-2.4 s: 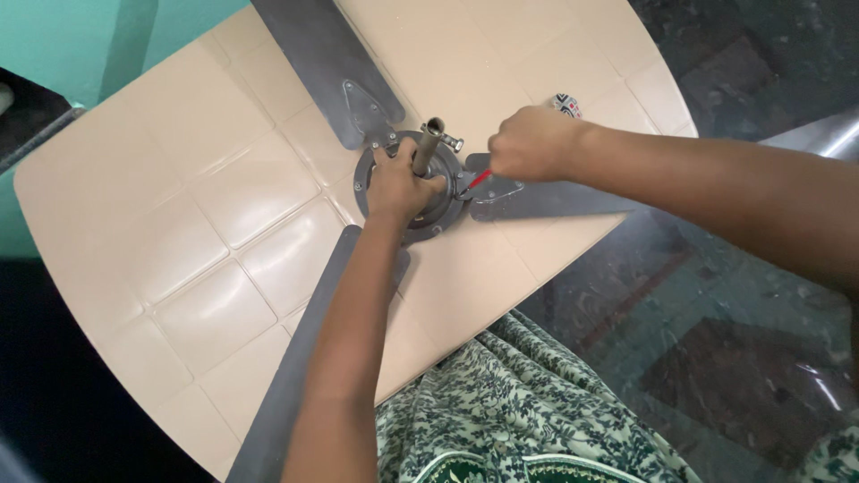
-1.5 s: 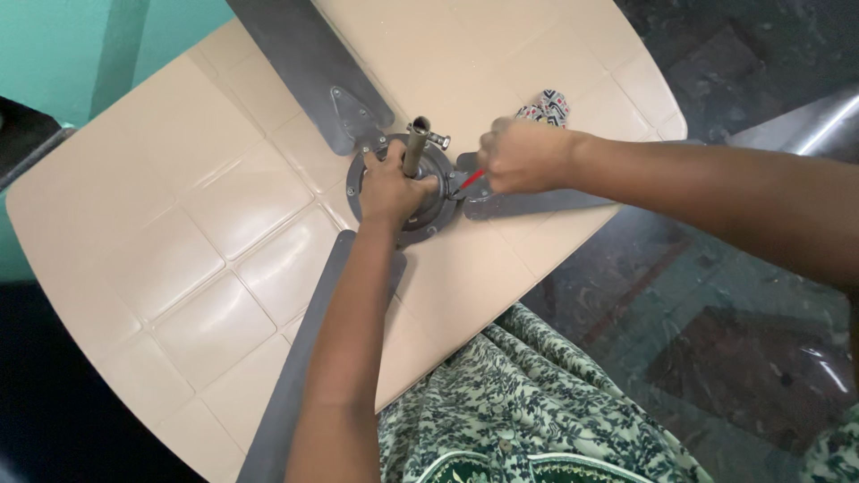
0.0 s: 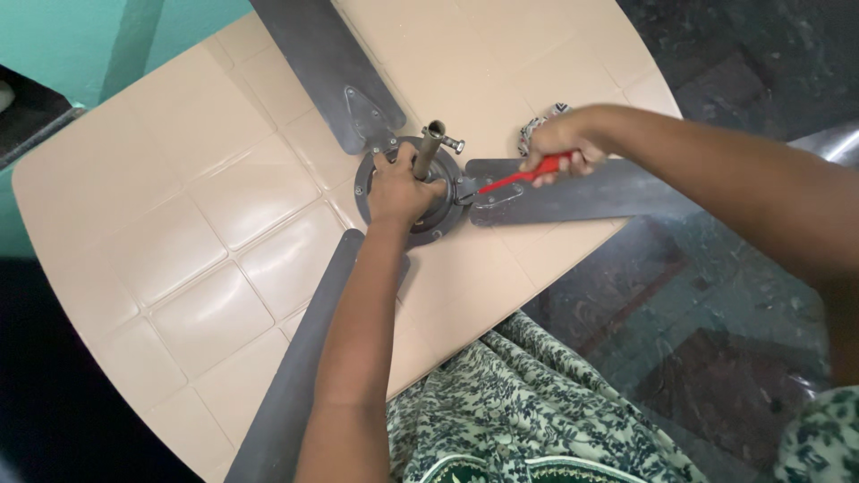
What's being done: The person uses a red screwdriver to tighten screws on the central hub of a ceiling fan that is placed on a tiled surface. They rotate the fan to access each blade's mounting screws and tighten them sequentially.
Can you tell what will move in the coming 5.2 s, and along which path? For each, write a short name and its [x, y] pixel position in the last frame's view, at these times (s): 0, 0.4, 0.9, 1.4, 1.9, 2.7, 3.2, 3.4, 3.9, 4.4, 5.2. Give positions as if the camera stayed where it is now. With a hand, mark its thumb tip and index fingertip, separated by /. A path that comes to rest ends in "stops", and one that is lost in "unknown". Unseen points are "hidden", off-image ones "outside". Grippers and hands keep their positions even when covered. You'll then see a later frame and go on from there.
red screwdriver: [523, 176] [521, 178] [512, 186] [514, 190] [512, 187] [499, 178] [498, 185] [486, 189] [479, 181] [491, 178] [480, 192]
right hand: [525, 173]/[540, 183] [543, 182]/[548, 177] [533, 198]/[540, 189] [535, 200]/[542, 193] [533, 199]/[542, 190] [519, 179]/[521, 172] [520, 189]/[524, 181] [514, 191]/[515, 185] [489, 174]/[501, 173] [505, 191]/[502, 173] [514, 188]/[516, 185]

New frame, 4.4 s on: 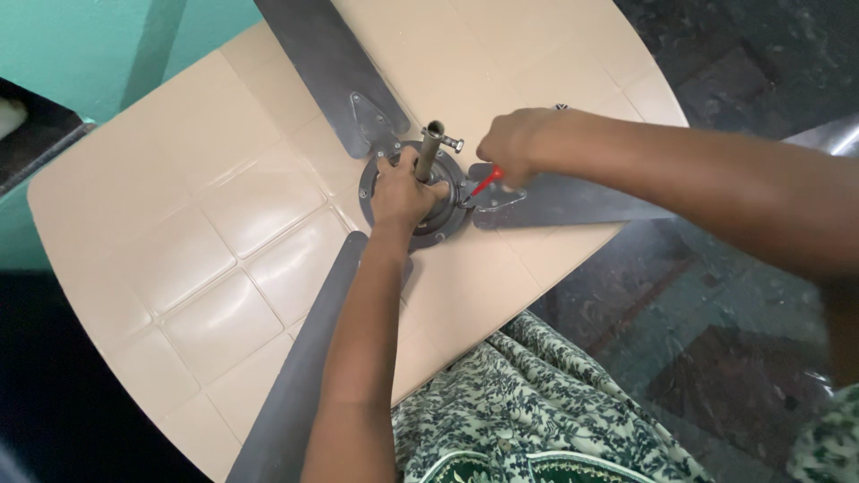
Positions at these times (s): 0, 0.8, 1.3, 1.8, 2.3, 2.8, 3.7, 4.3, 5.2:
red screwdriver: [494, 174] [483, 189] [483, 186] [524, 176] [529, 199] [475, 252] [472, 260] stops
grey three-blade ceiling fan: [415, 193] [416, 190] [415, 190] [413, 191] [415, 194] [427, 198] [425, 203] [427, 206] [430, 209]
left hand: [447, 188]/[419, 165] [450, 189]/[422, 162] [450, 187]/[420, 161] [443, 185]/[415, 156] [446, 189]/[403, 147] [408, 272]/[365, 221] [412, 275]/[384, 241] stops
right hand: [507, 187]/[505, 169] [517, 184]/[519, 181] [503, 189]/[498, 176] [533, 182]/[550, 170] [545, 210]/[538, 185] [485, 266]/[483, 246] [481, 265]/[485, 262] [466, 262]/[484, 261] [471, 267]/[493, 267]

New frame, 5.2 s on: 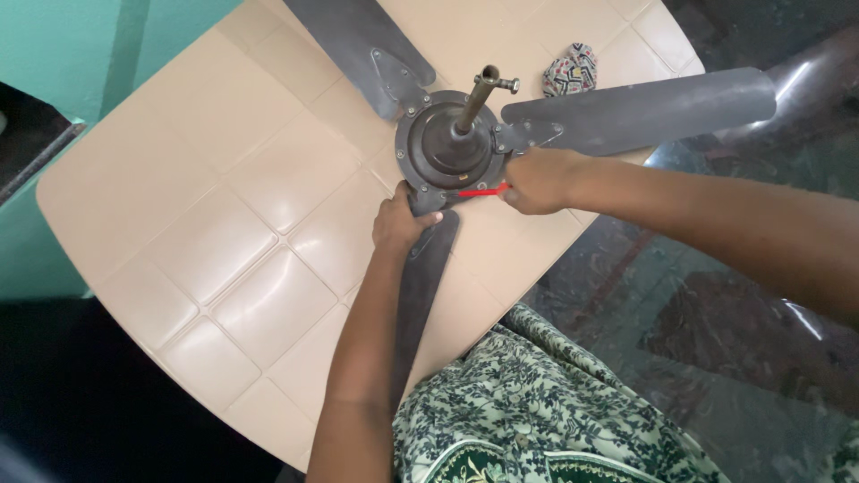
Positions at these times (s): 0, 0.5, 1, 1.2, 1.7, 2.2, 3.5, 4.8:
red screwdriver: [501, 190] [491, 182] [501, 182] [493, 187] [488, 193] [497, 183] [486, 178] [468, 177]
right hand: [507, 196]/[528, 195] [500, 185]/[525, 182] [511, 196]/[509, 196] [517, 186]/[515, 192] [517, 202]/[513, 200] [507, 201]/[495, 182] [500, 181]/[511, 180] [486, 187]/[490, 179]

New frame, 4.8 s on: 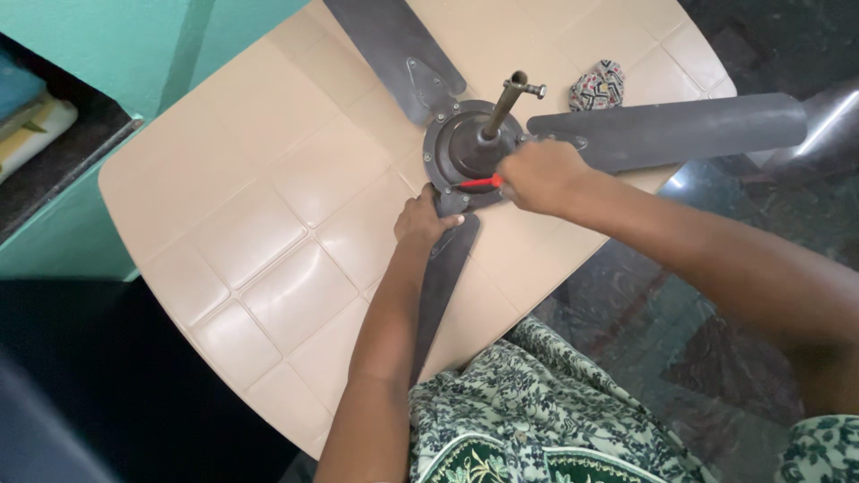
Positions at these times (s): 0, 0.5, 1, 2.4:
red screwdriver: [495, 181] [493, 177] [489, 181] [596, 179]
left hand: [463, 222]/[432, 189] [464, 220]/[432, 186] [464, 221]/[433, 188] [458, 213]/[428, 149]
right hand: [512, 192]/[517, 184] [506, 186]/[511, 182] [512, 184]/[518, 184] [607, 183]/[607, 167]

